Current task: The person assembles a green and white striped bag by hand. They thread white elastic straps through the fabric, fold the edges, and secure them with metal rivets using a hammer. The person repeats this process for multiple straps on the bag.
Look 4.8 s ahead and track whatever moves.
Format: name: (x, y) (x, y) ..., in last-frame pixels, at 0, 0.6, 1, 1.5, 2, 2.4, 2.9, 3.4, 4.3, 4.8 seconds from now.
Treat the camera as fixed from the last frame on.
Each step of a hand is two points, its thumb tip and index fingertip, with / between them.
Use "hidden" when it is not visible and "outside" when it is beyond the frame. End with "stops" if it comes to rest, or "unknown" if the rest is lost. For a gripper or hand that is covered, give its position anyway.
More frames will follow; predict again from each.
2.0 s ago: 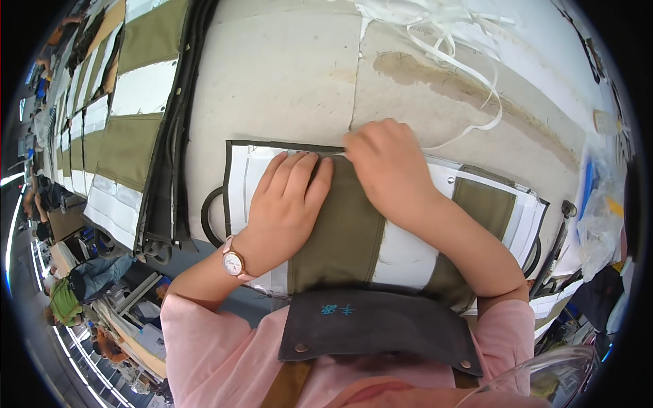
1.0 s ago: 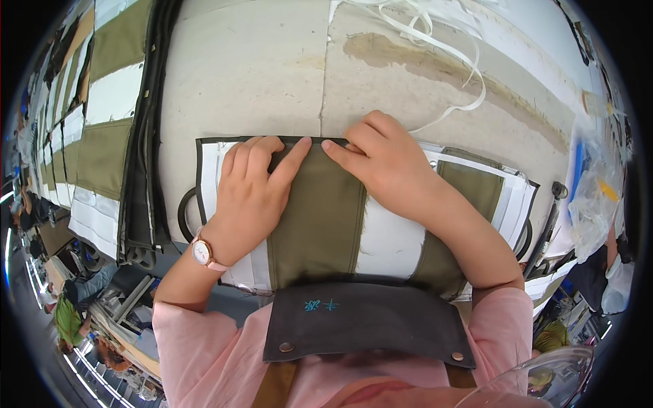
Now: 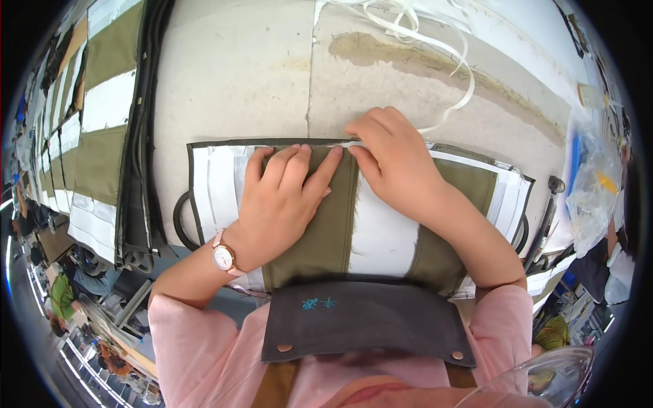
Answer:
green and white striped bag panel: (384, 221) (379, 230) (371, 227) (367, 220) (374, 217) (376, 214) (380, 217) (378, 217) (385, 220) (380, 222)
left hand: (317, 188)/(337, 152) (312, 176)/(329, 142) (267, 160)/(272, 126) (305, 170)/(326, 141) (322, 171)/(342, 142) (338, 175)/(355, 152) (373, 199)/(382, 148) (369, 184)/(374, 142) (390, 182)/(413, 155) (389, 174)/(414, 144)
right hand: (357, 153)/(349, 141) (358, 173)/(354, 163) (333, 163)/(332, 157) (383, 139)/(383, 134) (378, 168)/(374, 158) (403, 161)/(398, 147) (416, 172)/(412, 163) (410, 167)/(386, 153) (430, 159)/(426, 150) (430, 174)/(424, 159)

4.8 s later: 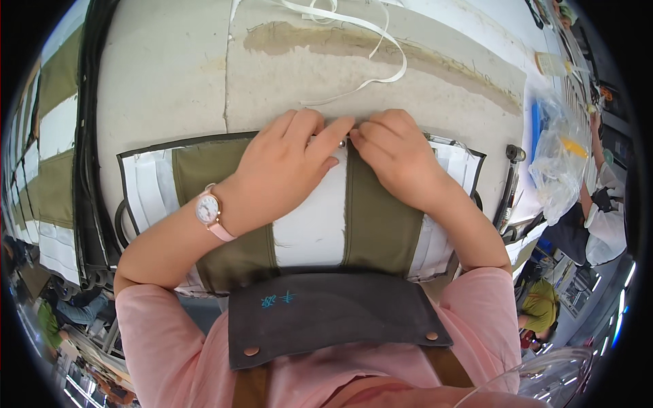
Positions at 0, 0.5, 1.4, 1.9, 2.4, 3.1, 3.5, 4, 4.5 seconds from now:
green and white striped bag panel: (316, 212) (320, 210) (321, 209) (323, 209) (326, 213) (322, 208) (328, 216) (331, 220) (331, 224)
left hand: (321, 161)/(342, 127) (321, 160)/(348, 133) (329, 173)/(362, 144) (330, 177)/(360, 142) (342, 180)/(368, 139) (332, 168)/(356, 136) (342, 173)/(361, 143) (343, 175)/(367, 147) (343, 172)/(372, 145)
right hand: (365, 156)/(356, 141) (395, 150)/(393, 133) (404, 157)/(407, 151) (408, 144)/(417, 144) (396, 135)/(395, 126) (380, 148)/(376, 142) (380, 165)/(374, 145) (402, 149)/(395, 136) (404, 156)/(400, 145)

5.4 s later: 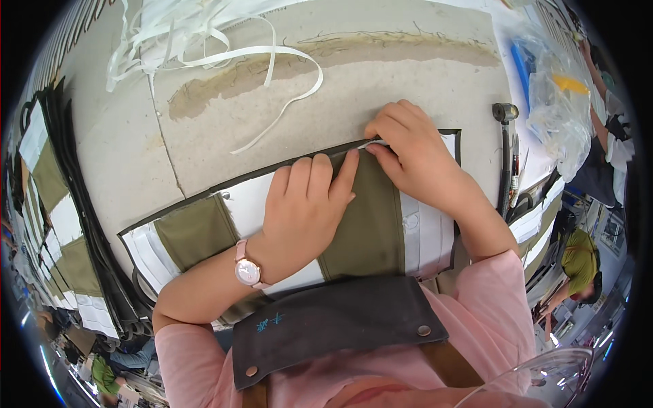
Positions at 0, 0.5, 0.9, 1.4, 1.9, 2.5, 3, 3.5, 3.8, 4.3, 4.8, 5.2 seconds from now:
green and white striped bag panel: (326, 245) (326, 246) (320, 227) (275, 217) (270, 211) (264, 203) (265, 197) (297, 252) (298, 253) (297, 255) (287, 241) (284, 241)
left hand: (338, 196)/(354, 157) (335, 198)/(349, 156) (309, 202)/(316, 161) (355, 202)/(370, 167) (356, 193)/(372, 164) (349, 181)/(368, 157) (361, 181)/(383, 146) (360, 168)/(397, 142) (361, 170)/(398, 141) (364, 165)/(392, 137) (383, 161)/(407, 131) (370, 152)/(412, 132)
right hand: (379, 146)/(373, 137) (383, 153)/(373, 143) (383, 168)/(374, 155) (399, 143)/(388, 131) (392, 147)/(386, 137) (395, 163)/(379, 143) (417, 141)/(408, 131) (416, 139)/(408, 128) (412, 137)/(406, 125) (427, 151)/(419, 137) (434, 138)/(434, 124) (435, 146)/(430, 131)

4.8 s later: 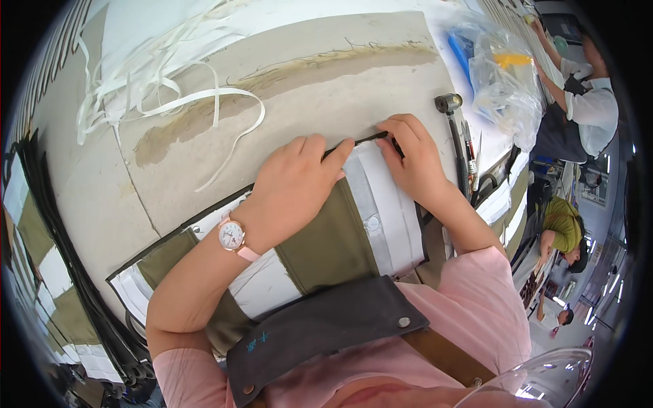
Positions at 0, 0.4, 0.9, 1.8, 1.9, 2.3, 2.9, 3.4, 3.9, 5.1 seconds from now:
small metal hammer with black handle: (457, 146) (457, 146) (457, 146) (450, 128) (448, 127) (402, 155) (377, 131) (296, 188) (309, 185) (123, 276)
left hand: (335, 175)/(352, 143) (323, 169)/(358, 143) (319, 170)/(350, 145) (316, 179)/(345, 156) (315, 195)/(342, 171) (220, 225)/(226, 195) (219, 224)/(225, 200) (223, 223)/(230, 202) (160, 250)/(156, 231) (100, 236)/(101, 237)
right hand: (382, 143)/(379, 131) (384, 151)/(376, 138) (378, 163)/(372, 143) (442, 137)/(449, 126) (441, 133)/(448, 126) (405, 149)/(414, 151) (370, 149)/(391, 150) (309, 169)/(339, 169) (315, 179)/(349, 175) (135, 268)/(154, 248)

